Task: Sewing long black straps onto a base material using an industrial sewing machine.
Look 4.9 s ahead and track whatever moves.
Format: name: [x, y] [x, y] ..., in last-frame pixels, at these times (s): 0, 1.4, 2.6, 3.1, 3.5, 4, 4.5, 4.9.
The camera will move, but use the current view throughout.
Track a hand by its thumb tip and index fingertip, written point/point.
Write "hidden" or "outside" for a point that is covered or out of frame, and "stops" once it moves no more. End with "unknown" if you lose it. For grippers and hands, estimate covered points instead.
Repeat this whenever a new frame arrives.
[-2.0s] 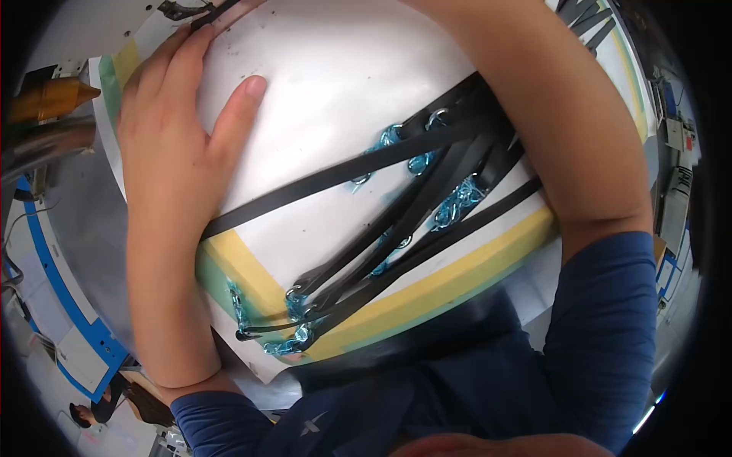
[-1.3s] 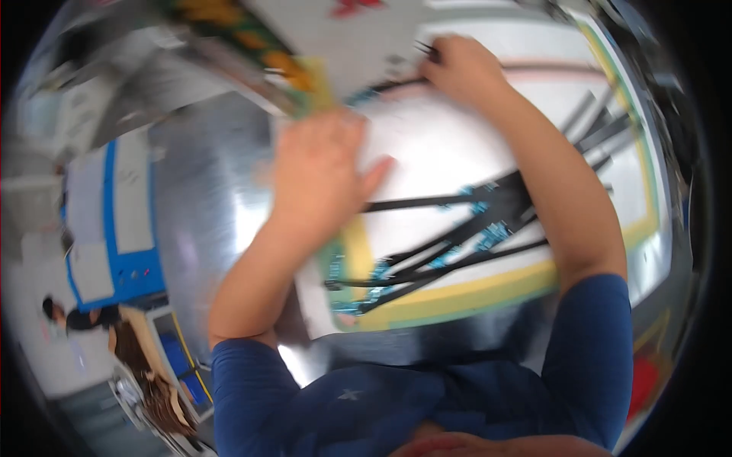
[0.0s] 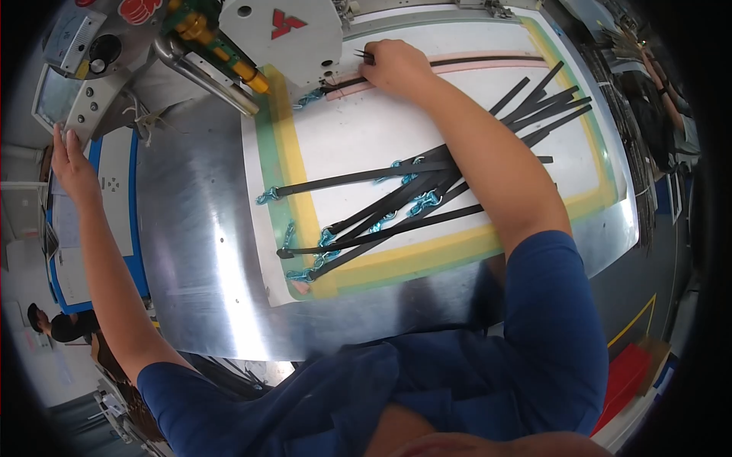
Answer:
black thread snips: [366, 56] [395, 29] [432, 17] [416, 15] [416, 17] [452, 4] [575, 106] [566, 158]
left hand: [69, 131]/[59, 122] [61, 140]/[53, 128] [183, 157]/[159, 138] [263, 191]/[251, 167] [294, 191]/[285, 165] [299, 209]/[284, 172] [306, 198]/[293, 161] [304, 200]/[298, 168]
right hand: [366, 69]/[372, 61] [377, 31]/[380, 43] [421, 13]/[407, 28] [400, 11]/[388, 29] [400, 14]/[390, 32] outside [551, 96]/[552, 111] [544, 152]/[546, 166]

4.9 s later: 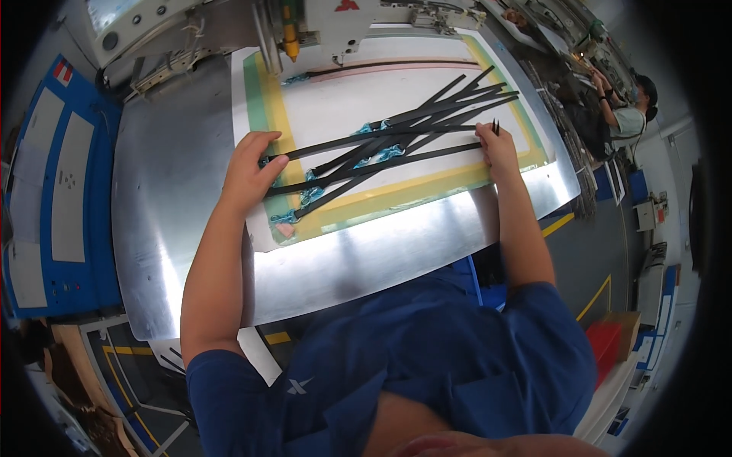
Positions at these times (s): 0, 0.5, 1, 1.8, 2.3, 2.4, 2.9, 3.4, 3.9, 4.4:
black thread snips: [495, 128] [488, 133] [494, 282] hidden hidden hidden hidden [523, 204] [438, 124] [361, 73]
left hand: [284, 160]/[279, 136] [260, 165]/[258, 143] [251, 167]/[245, 147] [185, 174]/[185, 167] [195, 163]/[205, 160] [200, 163]/[210, 158] [225, 149]/[234, 142] [217, 155]/[227, 145] [310, 125]/[297, 99] [314, 116]/[303, 86]
right hand: [477, 126]/[480, 137] [468, 128]/[470, 136] [487, 280]/[478, 296] [446, 347]/[444, 354] [452, 288]/[450, 292] [454, 282]/[451, 285] [535, 274]/[533, 280] [504, 213]/[503, 215] [398, 90]/[408, 93] [354, 72]/[356, 69]

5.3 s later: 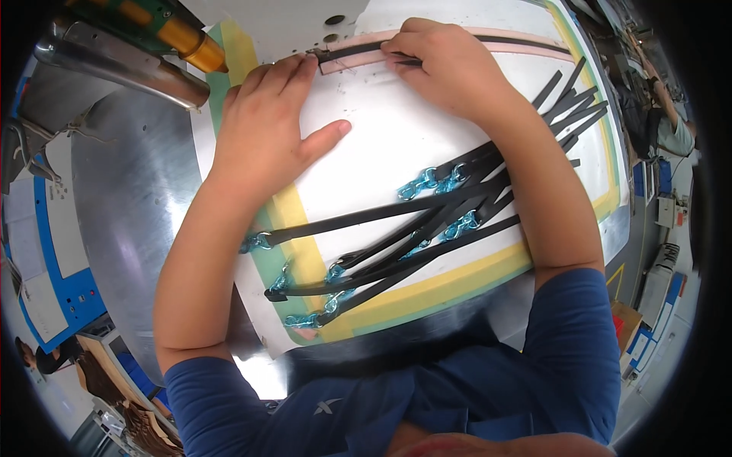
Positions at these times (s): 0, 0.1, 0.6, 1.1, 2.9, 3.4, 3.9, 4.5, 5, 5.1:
black strap with metal clasp: [478, 39] [478, 38] [474, 39] [418, 40] [423, 31] [416, 31] [434, 32] [456, 31] [413, 33] [409, 34]
black thread snips: [409, 62] [408, 62] [408, 61] [433, 57] [547, 53] [543, 55] [533, 53] [522, 50] [530, 61] [528, 63]
left hand: [332, 123]/[305, 59] [333, 123]/[306, 59] [339, 122]/[309, 61] [341, 118]/[311, 60] [436, 91]/[396, 37] [473, 87]/[433, 37] [492, 85]/[461, 38] [499, 84]/[471, 33] stops
right hand: [404, 62]/[393, 53] [402, 62]/[391, 52] [403, 64]/[393, 54] [440, 61]/[416, 47] [548, 54]/[538, 44] [547, 58]/[533, 44] [542, 55]/[527, 44] [536, 56]/[513, 40] [536, 63]/[519, 51] [534, 65]/[519, 52]

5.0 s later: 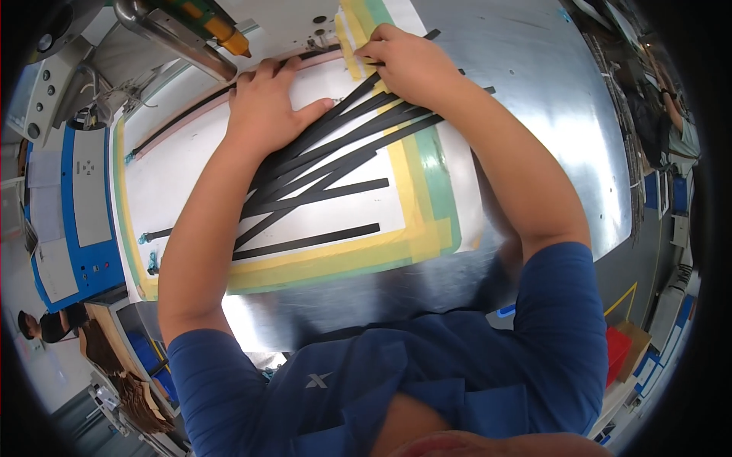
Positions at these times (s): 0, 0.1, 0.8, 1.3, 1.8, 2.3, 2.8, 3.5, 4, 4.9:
black strap with metal clasp: [226, 89] [224, 91] [230, 94] [205, 112] [215, 201] [222, 206] [312, 241] [310, 252] [315, 256] [318, 254]
black thread snips: [376, 63] [373, 66] [394, 68] [389, 69] [326, 87] [323, 131] [358, 241] [359, 243] [344, 254] [368, 213]
left hand: [324, 103]/[295, 60] [322, 103]/[293, 61] [132, 146]/[129, 149] [93, 201]/[100, 218] [132, 321]/[148, 331] [157, 306]/[174, 312] [247, 308]/[297, 296] [261, 312]/[297, 298] [263, 313]/[300, 296] [285, 310]/[323, 313]
right hand: [383, 62]/[361, 55] [380, 66]/[360, 58] [385, 67]/[377, 58] [381, 75]/[378, 52] [343, 90]/[325, 79] [311, 150]/[298, 126] [322, 258]/[304, 254] [325, 244]/[300, 231] [329, 269]/[294, 232] [331, 216]/[347, 228]

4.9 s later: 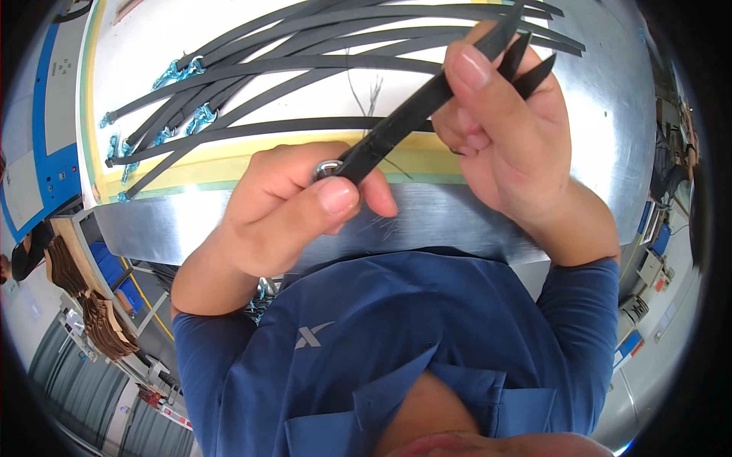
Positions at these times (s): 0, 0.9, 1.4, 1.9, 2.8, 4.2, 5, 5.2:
black strap with metal clasp: [421, 106] [378, 123] [389, 138] [509, 60] [438, 161] [454, 174] [436, 192] [437, 154]
black thread snips: [520, 72] [455, 153] [452, 151] [448, 156] [456, 91] [453, 108] [454, 106] [504, 61]
left hand: [340, 189]/[382, 205] [329, 166]/[344, 108] [341, 169]/[364, 117] [354, 172]/[380, 128] [359, 170]/[377, 125] [384, 183]/[386, 148] [367, 163]/[365, 146] [341, 121]/[346, 128]
right hand: [463, 56]/[472, 84] [413, 111]/[384, 82] [469, 136]/[428, 116] [445, 148]/[431, 140] [397, 130]/[413, 141] [397, 145]/[418, 149] [399, 127]/[411, 160] [460, 42]/[452, 96]

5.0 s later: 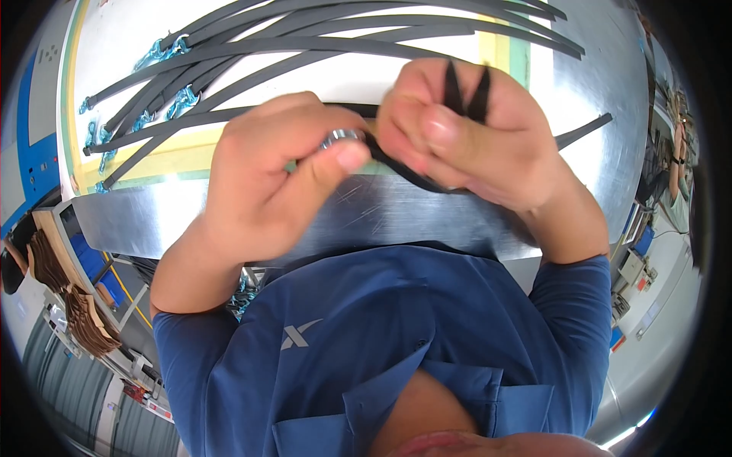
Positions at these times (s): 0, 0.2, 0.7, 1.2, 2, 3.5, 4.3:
black strap with metal clasp: [435, 186] [436, 146] [384, 116] [406, 116] [619, 159] hidden hidden
black thread snips: [465, 97] [524, 57] [426, 215] [474, 209] hidden hidden hidden
left hand: [363, 153]/[360, 135] [337, 106]/[340, 115] [327, 117]/[344, 118] [321, 101]/[340, 122] [250, 87]/[272, 68] [146, 92]/[140, 66] [105, 114]/[102, 90]
right hand: [408, 115]/[413, 151] [484, 31]/[462, 87] [386, 161]/[378, 128] [396, 155]/[401, 132] [680, 306]/[679, 302] [592, 271]/[590, 273] [543, 175]/[562, 157]

